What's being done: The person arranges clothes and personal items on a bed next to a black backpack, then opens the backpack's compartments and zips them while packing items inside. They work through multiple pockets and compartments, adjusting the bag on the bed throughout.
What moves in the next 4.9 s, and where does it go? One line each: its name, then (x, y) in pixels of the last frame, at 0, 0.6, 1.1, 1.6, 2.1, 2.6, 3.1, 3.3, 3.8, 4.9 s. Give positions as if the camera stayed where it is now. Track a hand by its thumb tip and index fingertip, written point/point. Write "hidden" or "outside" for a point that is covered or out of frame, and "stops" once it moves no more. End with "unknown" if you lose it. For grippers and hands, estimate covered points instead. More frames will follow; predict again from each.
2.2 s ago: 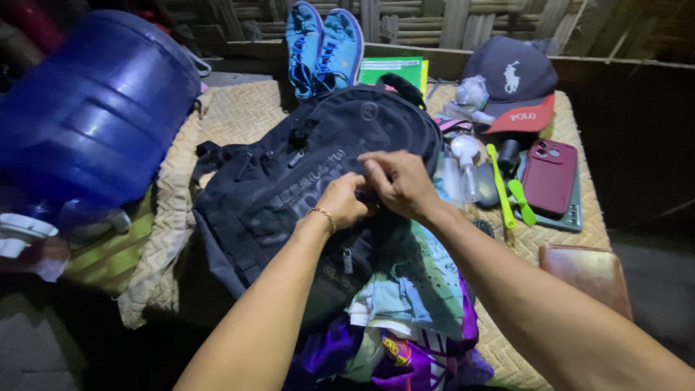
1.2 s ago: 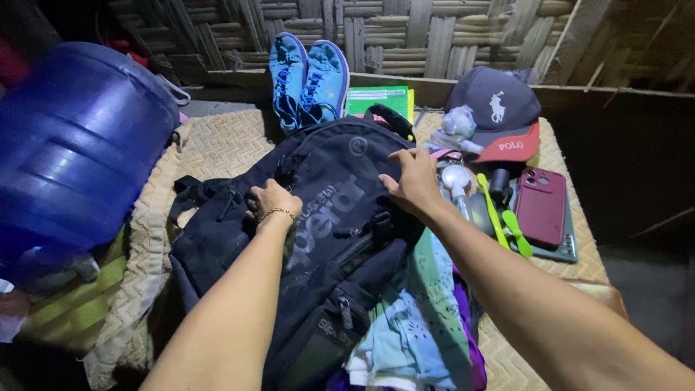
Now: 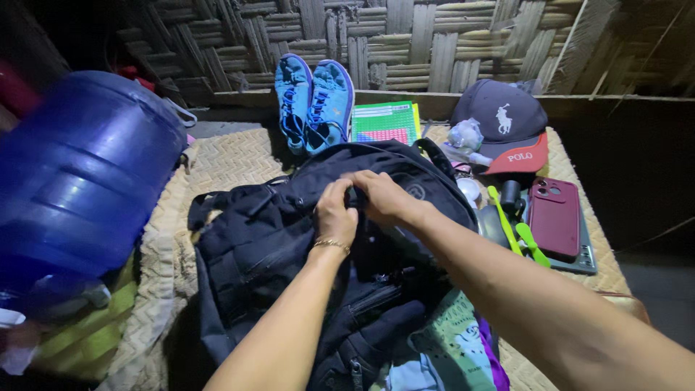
left hand: (347, 205)/(350, 186) (297, 203)/(291, 192) (301, 191)/(297, 188) (345, 175)/(344, 170) (342, 178)/(340, 171) (325, 190)/(318, 168) (313, 190)/(314, 181) (310, 190)/(311, 181) (341, 180)/(335, 175) (335, 180)/(328, 182)
right hand: (361, 202)/(343, 180) (391, 213)/(386, 210) (385, 210)/(382, 199) (350, 163)/(347, 160) (342, 172)/(344, 179) (341, 173)/(342, 178) (340, 167)/(343, 174) (346, 160)/(348, 167) (349, 164)/(351, 170) (369, 156)/(369, 161)

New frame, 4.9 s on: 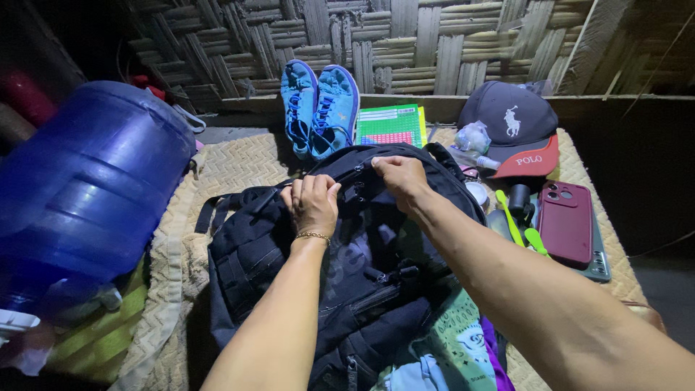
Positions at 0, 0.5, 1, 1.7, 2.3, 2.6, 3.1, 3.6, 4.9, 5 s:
left hand: (339, 185)/(331, 186) (360, 177)/(350, 169) (360, 181)/(354, 179) (352, 175)/(348, 177) (387, 177)/(379, 171) (388, 173)/(383, 171) (376, 162)/(372, 162) (405, 173)/(407, 160) (382, 149)/(380, 146) (385, 151)/(381, 148)
right hand: (373, 160)/(373, 165) (371, 157)/(370, 167) (372, 166)/(374, 170) (398, 151)/(397, 154) (400, 163)/(397, 158) (406, 161)/(404, 157) (426, 152)/(422, 150) (429, 154)/(424, 157) (456, 161)/(456, 167) (459, 162)/(459, 170)

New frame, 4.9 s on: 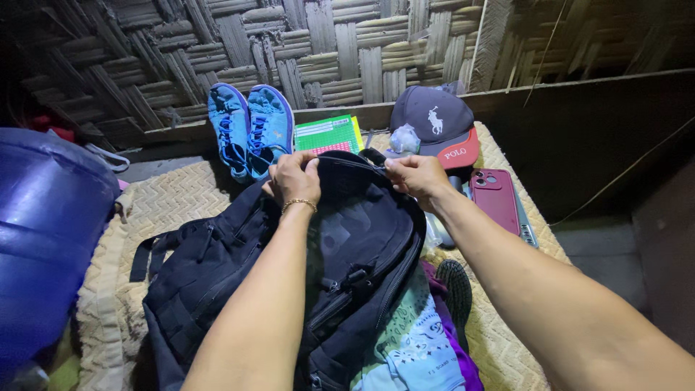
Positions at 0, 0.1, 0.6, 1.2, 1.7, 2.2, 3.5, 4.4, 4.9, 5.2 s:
left hand: (317, 161)/(315, 158) (320, 162)/(316, 160) (366, 181)/(361, 161) (363, 179)/(361, 172) (354, 173)/(351, 167) (388, 174)/(387, 203) (404, 196)/(388, 213) (385, 178)/(380, 191) (405, 205)/(383, 219) (399, 204)/(391, 213)
right hand: (387, 163)/(388, 168) (390, 164)/(392, 170) (385, 166)/(386, 176) (382, 178)/(383, 173) (400, 183)/(400, 179) (402, 189)/(398, 187) (412, 206)/(411, 207) (407, 213)/(408, 213) (412, 217)/(411, 222) (410, 220)/(410, 223)

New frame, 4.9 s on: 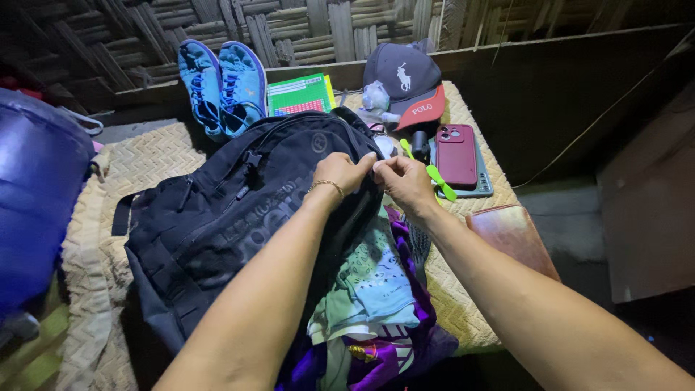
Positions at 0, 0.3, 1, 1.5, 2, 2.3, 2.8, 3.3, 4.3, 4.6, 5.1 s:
black Superdry backpack: (258, 228) (259, 225) (260, 224) (254, 227) (257, 226) (253, 226) (259, 204) (260, 213) stops
left hand: (370, 156)/(351, 171) (364, 155)/(358, 165) (342, 136)/(338, 154) (274, 125)/(288, 144) (344, 232)/(319, 203) (287, 195)/(263, 193) (325, 171)/(304, 156) (349, 129)/(341, 137) (344, 132)/(340, 139) (336, 180)/(338, 162) (357, 165)/(338, 167)
right hand: (375, 165)/(375, 171) (374, 169)/(374, 172) (359, 173)/(360, 175) (322, 155)/(321, 153) (364, 167)/(363, 170) (291, 132)/(288, 133) (340, 140)/(346, 138) (354, 153)/(359, 153) (356, 171)/(360, 170) (359, 167)/(360, 167) (356, 174)/(358, 175)

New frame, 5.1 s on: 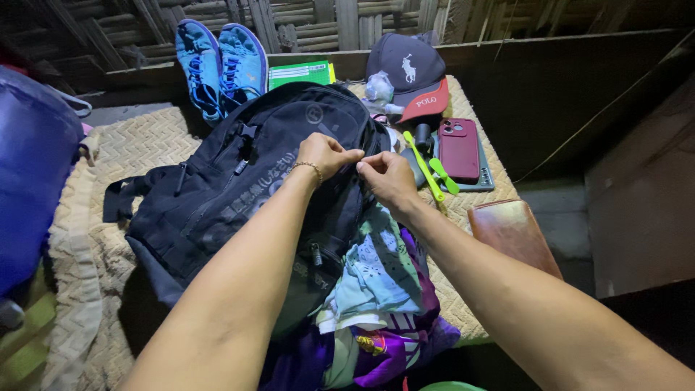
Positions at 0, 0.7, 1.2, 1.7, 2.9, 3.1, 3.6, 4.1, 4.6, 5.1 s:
left hand: (360, 156)/(340, 158) (345, 142)/(335, 147) (342, 167)/(327, 165) (338, 166)/(330, 169) (312, 160)/(308, 165) (311, 160)/(307, 166) (308, 160)/(304, 167) (337, 172)/(317, 168) (321, 160)/(313, 169) (320, 161)/(311, 168)
right hand: (359, 166)/(361, 166) (344, 175)/(348, 176) (344, 177)/(348, 177) (342, 179)/(345, 179) (335, 182)/(341, 181) (333, 183)/(340, 179) (333, 185)/(337, 182) (333, 188)/(340, 186) (324, 191)/(329, 189) (322, 203)/(325, 199)

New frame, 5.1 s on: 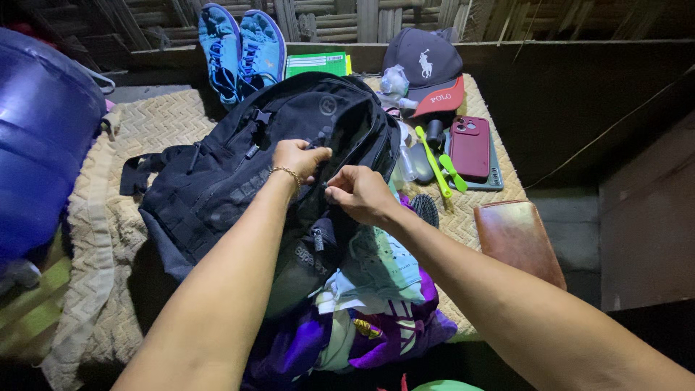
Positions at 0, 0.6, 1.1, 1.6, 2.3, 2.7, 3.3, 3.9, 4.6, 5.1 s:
left hand: (332, 151)/(322, 157) (324, 159)/(312, 165) (310, 145)/(294, 150) (310, 146)/(295, 150) (341, 192)/(342, 184) (300, 187)/(304, 179) (323, 181)/(307, 189) (302, 163)/(290, 185) (296, 191)/(304, 177) (290, 190)/(299, 187)
right hand: (330, 192)/(334, 189) (322, 186)/(327, 182) (305, 190)/(310, 183) (302, 195)/(306, 188) (344, 149)/(338, 143) (344, 171)/(341, 162) (331, 183)/(326, 174) (319, 182)/(314, 170) (324, 182)/(320, 179) (319, 192)/(313, 185)

